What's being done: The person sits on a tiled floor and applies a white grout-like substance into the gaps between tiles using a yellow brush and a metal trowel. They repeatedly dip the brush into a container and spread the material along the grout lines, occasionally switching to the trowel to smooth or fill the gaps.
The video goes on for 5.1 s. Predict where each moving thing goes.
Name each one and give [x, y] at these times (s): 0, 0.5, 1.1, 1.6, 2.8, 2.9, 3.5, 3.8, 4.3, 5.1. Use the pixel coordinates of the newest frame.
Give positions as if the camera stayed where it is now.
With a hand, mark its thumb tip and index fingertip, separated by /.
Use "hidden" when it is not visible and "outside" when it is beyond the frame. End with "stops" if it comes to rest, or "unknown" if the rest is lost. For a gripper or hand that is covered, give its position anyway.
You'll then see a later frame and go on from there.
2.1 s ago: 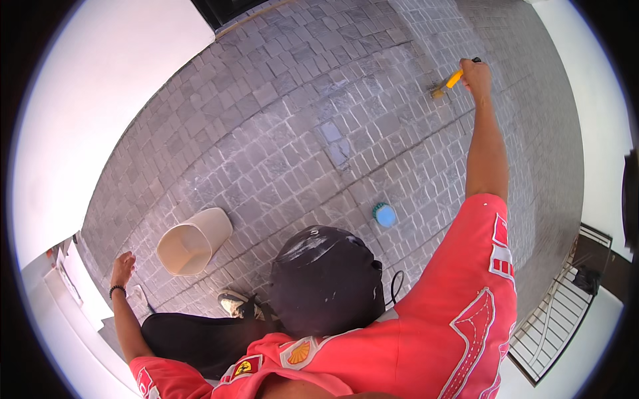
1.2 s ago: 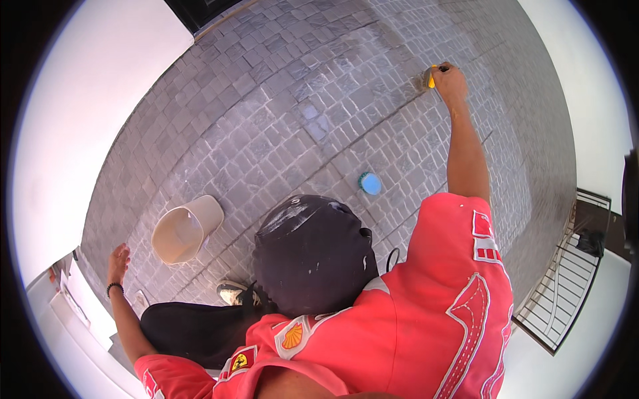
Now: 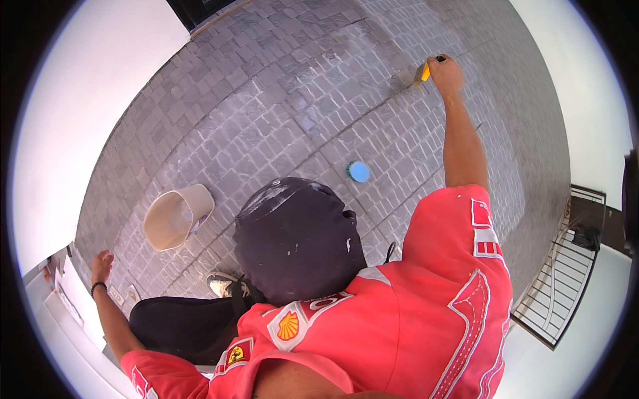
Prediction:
yellow paintbrush with black grip: [425, 72] [382, 95] [396, 83] [414, 76] [179, 179] [182, 179] [268, 98] [328, 69] [307, 75] [377, 28]
beige plastic bucket: [177, 217] [177, 217] [177, 217] [177, 217] [194, 180] [195, 179] [195, 171] stops
left hand: [111, 254]/[108, 249] [114, 254]/[112, 250] [127, 236]/[126, 233] [147, 226]/[151, 232] [172, 191]/[179, 202] [173, 191]/[180, 202] [150, 208]/[149, 206] [142, 223]/[139, 219] [136, 232]/[134, 229] [134, 244]/[132, 242]
right hand: [432, 61]/[436, 60] [383, 100]/[382, 93] [407, 77]/[405, 77] [418, 73]/[420, 70] [185, 174]/[184, 166] [186, 177]/[184, 168] [293, 87]/[292, 82] [346, 61]/[345, 59] [319, 83]/[318, 75] [388, 15]/[389, 23]

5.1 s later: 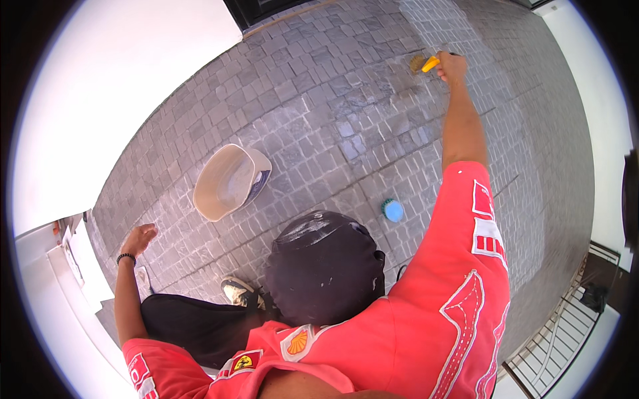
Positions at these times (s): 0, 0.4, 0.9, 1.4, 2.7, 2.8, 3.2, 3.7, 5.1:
yellow paintbrush with black grip: [429, 64] [376, 71] [401, 65] [434, 80] [358, 151] [381, 139] [391, 120] [402, 108] [374, 147]
left hand: [155, 231]/[153, 228] [157, 227]/[155, 221] [156, 230]/[153, 225] [106, 246]/[102, 243] [137, 190]/[137, 189] [134, 192]/[134, 191] [127, 194]/[127, 194] [124, 200]/[124, 200] [156, 214]/[154, 206]
right hand: [442, 52]/[442, 60] [384, 71]/[383, 64] [404, 65]/[406, 60] [432, 71]/[437, 71] [371, 149]/[371, 143] [392, 135]/[392, 129] [401, 118]/[397, 109] [394, 125]/[395, 114] [393, 150]/[391, 142]

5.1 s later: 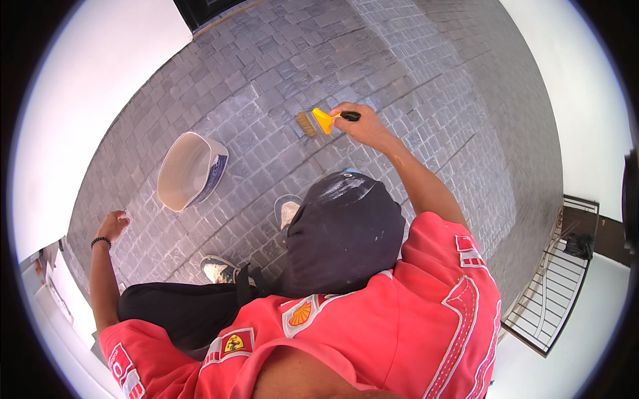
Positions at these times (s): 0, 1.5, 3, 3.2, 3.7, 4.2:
yellow paintbrush with black grip: [323, 120] [344, 113] [369, 118] [417, 85] [401, 84] [409, 79]
left hand: [125, 223]/[122, 216] [146, 219]/[143, 211] [143, 222]/[140, 216] stops
right hand: [342, 119]/[340, 113] [355, 113]/[349, 105] [385, 109]/[384, 110] [425, 83]/[423, 85] [407, 78]/[410, 78] [401, 87]/[407, 85]

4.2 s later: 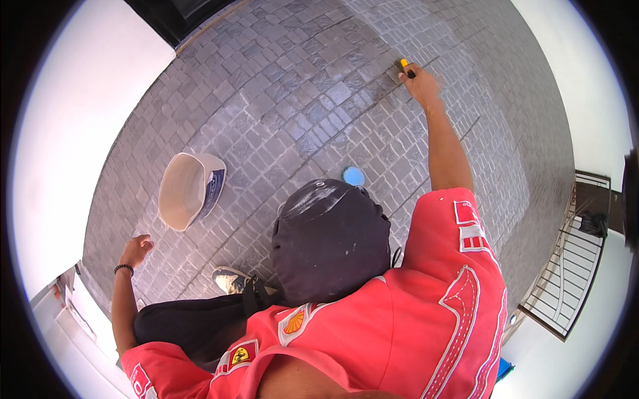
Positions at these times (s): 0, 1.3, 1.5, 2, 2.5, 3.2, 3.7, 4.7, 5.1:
yellow paintbrush with black grip: [404, 66] [315, 138] [364, 94] [326, 88] [175, 195] [217, 117] [262, 89] [255, 109] [264, 138]
beige plastic bucket: [191, 191] [191, 191] [191, 191] [192, 186] [194, 188] [183, 207] [171, 236] [162, 249] [162, 249]
left hand: [151, 245]/[148, 239] [155, 225]/[155, 225] [155, 211]/[159, 214] [164, 212]/[171, 220] [171, 211]/[175, 219] [160, 241]/[162, 246] [150, 266]/[150, 270] [143, 253]/[135, 235] [147, 232]/[136, 213]
right hand: [397, 76]/[403, 72] [334, 149]/[331, 138] [374, 102]/[373, 94] [336, 78]/[337, 80] [173, 205]/[181, 185] [225, 98]/[229, 99] [262, 75]/[267, 75] [252, 94]/[255, 94] [276, 140]/[271, 128]

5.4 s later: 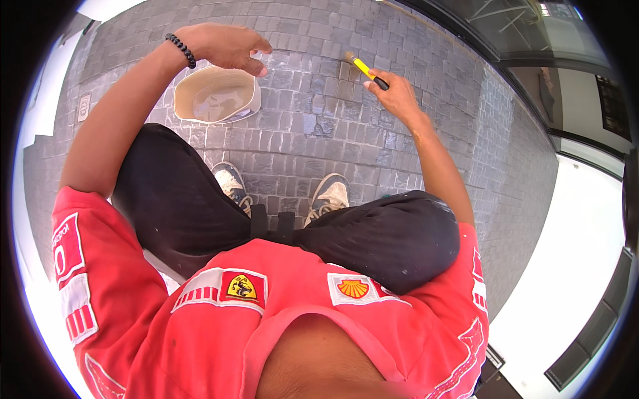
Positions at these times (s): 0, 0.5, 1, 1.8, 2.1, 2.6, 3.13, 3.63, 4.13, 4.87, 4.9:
yellow paintbrush with black grip: [361, 67] [339, 132] [373, 103] [386, 112] [396, 125] [373, 135] [331, 80] [358, 136] [381, 149] [346, 137] [353, 137]
right hand: [366, 90]/[370, 79] [361, 134]/[356, 130] [380, 111]/[378, 110] [396, 123]/[396, 119] [412, 120]/[410, 118] [389, 139]/[385, 130] [341, 81]/[338, 73] [377, 138]/[368, 126] [391, 161]/[390, 151] [369, 147]/[363, 139] [377, 146]/[371, 138]

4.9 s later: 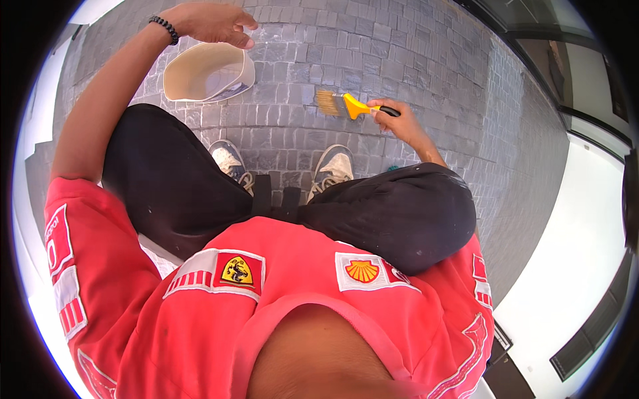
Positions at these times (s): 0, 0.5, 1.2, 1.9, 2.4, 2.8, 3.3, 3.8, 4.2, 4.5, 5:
yellow paintbrush with black grip: [354, 106] [357, 111] [361, 102] [249, 30] [207, 55] [262, 57] [418, 141] [302, 123] [448, 141] [348, 107] [468, 144]
left hand: [249, 46]/[246, 25] [268, 39]/[263, 18] [118, 108]/[114, 102] [140, 144]/[124, 149] [140, 146]/[125, 149] [145, 142]/[124, 147] [163, 132]/[136, 127] [188, 118]/[159, 103] [207, 117]/[173, 91] unknown
right hand: [381, 114]/[374, 106] [361, 119]/[357, 113] [352, 94]/[352, 89] [265, 14]/[275, 9] [211, 52]/[219, 47] [296, 53]/[293, 48] [424, 153]/[423, 142] [326, 143]/[320, 127] [449, 141]/[453, 136] [359, 124]/[358, 117] [463, 146]/[467, 143]

